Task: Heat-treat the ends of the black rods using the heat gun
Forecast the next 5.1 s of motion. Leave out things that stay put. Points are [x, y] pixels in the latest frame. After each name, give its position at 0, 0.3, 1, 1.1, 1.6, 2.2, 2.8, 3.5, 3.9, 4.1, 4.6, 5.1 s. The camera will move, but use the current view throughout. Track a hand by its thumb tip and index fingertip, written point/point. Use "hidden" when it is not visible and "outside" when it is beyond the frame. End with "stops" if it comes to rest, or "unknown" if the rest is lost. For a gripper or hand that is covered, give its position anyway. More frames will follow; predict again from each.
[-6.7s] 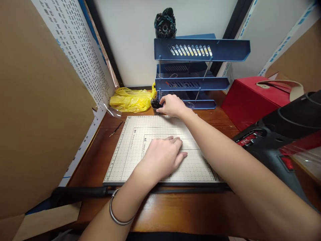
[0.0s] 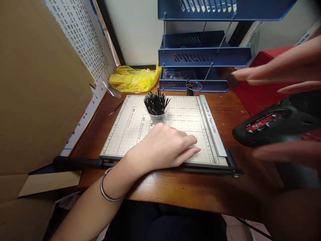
clear plastic cup full of black rods: [157, 110] [157, 110] [157, 110] [157, 110] [169, 103] [170, 109] [167, 110] [165, 107] [170, 109] [173, 112] [167, 108] [166, 108]
left hand: [198, 149]/[184, 150] [198, 149]/[185, 150] [161, 96]/[147, 71] [175, 112]/[157, 77] [184, 115]/[173, 73] [195, 127]/[178, 98] [194, 124]/[173, 96] [188, 115]/[177, 72] [186, 115]/[167, 66] [183, 116]/[176, 78] [182, 116]/[169, 84] [170, 115]/[169, 86]

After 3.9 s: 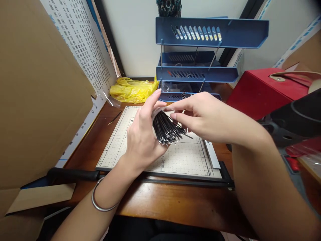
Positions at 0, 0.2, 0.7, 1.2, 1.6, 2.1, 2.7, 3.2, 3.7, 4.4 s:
clear plastic cup full of black rods: [166, 126] [168, 128] [163, 124] [162, 123] [162, 123] [163, 123] [162, 122] [157, 119] [149, 113] [149, 113]
small bunch of thin black rods: hidden hidden hidden hidden hidden hidden [166, 111] [167, 107] [189, 85] [180, 125]
left hand: [180, 130]/[162, 90] [178, 130]/[170, 99] [177, 131]/[164, 103] [166, 129]/[165, 104] [168, 128]/[165, 104] [168, 128]/[165, 104] [168, 128]/[164, 104] [171, 125]/[157, 102] [164, 119]/[146, 99] [163, 119]/[146, 98]
right hand: [171, 117]/[169, 127] [169, 114]/[170, 127] [167, 110]/[167, 121] [167, 129]/[179, 134] [175, 120]/[184, 132] [178, 114]/[177, 120] [181, 108]/[179, 114] [185, 103]/[182, 111] [210, 78]/[215, 103] [190, 123]/[198, 131]

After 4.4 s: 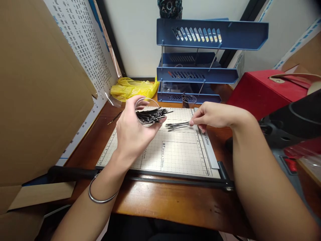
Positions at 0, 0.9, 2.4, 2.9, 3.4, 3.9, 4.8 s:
clear plastic cup full of black rods: [149, 112] [151, 113] [152, 115] [154, 116] [162, 124] [161, 122] [155, 116]
left hand: [163, 119]/[146, 98] [166, 120]/[149, 99] [166, 121]/[150, 100] [169, 123]/[154, 102] [171, 132]/[165, 109] [173, 129]/[163, 107] [171, 122]/[154, 103]
right hand: [189, 123]/[197, 131] [190, 143]/[188, 140] [186, 130]/[186, 132] [187, 111]/[188, 113] [179, 116]/[178, 118] [164, 98]/[170, 115] [186, 129]/[185, 131]

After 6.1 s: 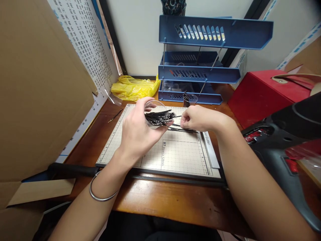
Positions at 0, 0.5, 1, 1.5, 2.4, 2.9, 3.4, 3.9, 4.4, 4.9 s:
clear plastic cup full of black rods: [157, 115] [157, 115] [158, 115] [157, 116] [157, 115] [158, 116] [156, 107] [159, 92] [157, 97] [157, 98]
left hand: [172, 123]/[157, 102] [172, 123]/[158, 102] [173, 123]/[159, 103] [174, 123]/[158, 103] [173, 123]/[158, 103] [174, 123]/[158, 104] [173, 115]/[155, 97] [167, 97]/[155, 88] [165, 103]/[154, 97] [174, 108]/[172, 84]
right hand: [186, 126]/[188, 129] [186, 125]/[186, 128] [186, 125]/[189, 127] [186, 123]/[184, 124] [185, 101]/[184, 106] [186, 121]/[187, 124] [186, 127]/[186, 129] [188, 125]/[187, 125] [188, 125]/[188, 123] [185, 129]/[183, 125]

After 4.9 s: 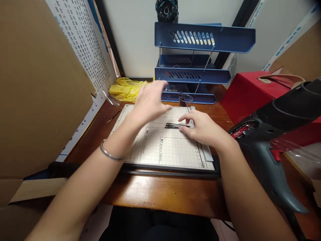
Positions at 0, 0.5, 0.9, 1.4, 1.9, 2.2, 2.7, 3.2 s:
small bunch of thin black rods: [176, 126] [178, 128] [177, 128] [176, 129] [177, 130] stops
left hand: [169, 108]/[167, 86] [174, 136]/[169, 139] [174, 135]/[169, 136] [172, 136]/[165, 137] [168, 136]/[170, 135] [168, 135]/[168, 134] [170, 134]/[170, 134] [173, 135]/[173, 136]
right hand: [180, 127]/[178, 123] [188, 121]/[185, 131] [179, 133]/[180, 143] [185, 128]/[178, 122] [187, 130]/[182, 123] [188, 131]/[182, 131] [188, 131]/[183, 133] [189, 131]/[184, 133]

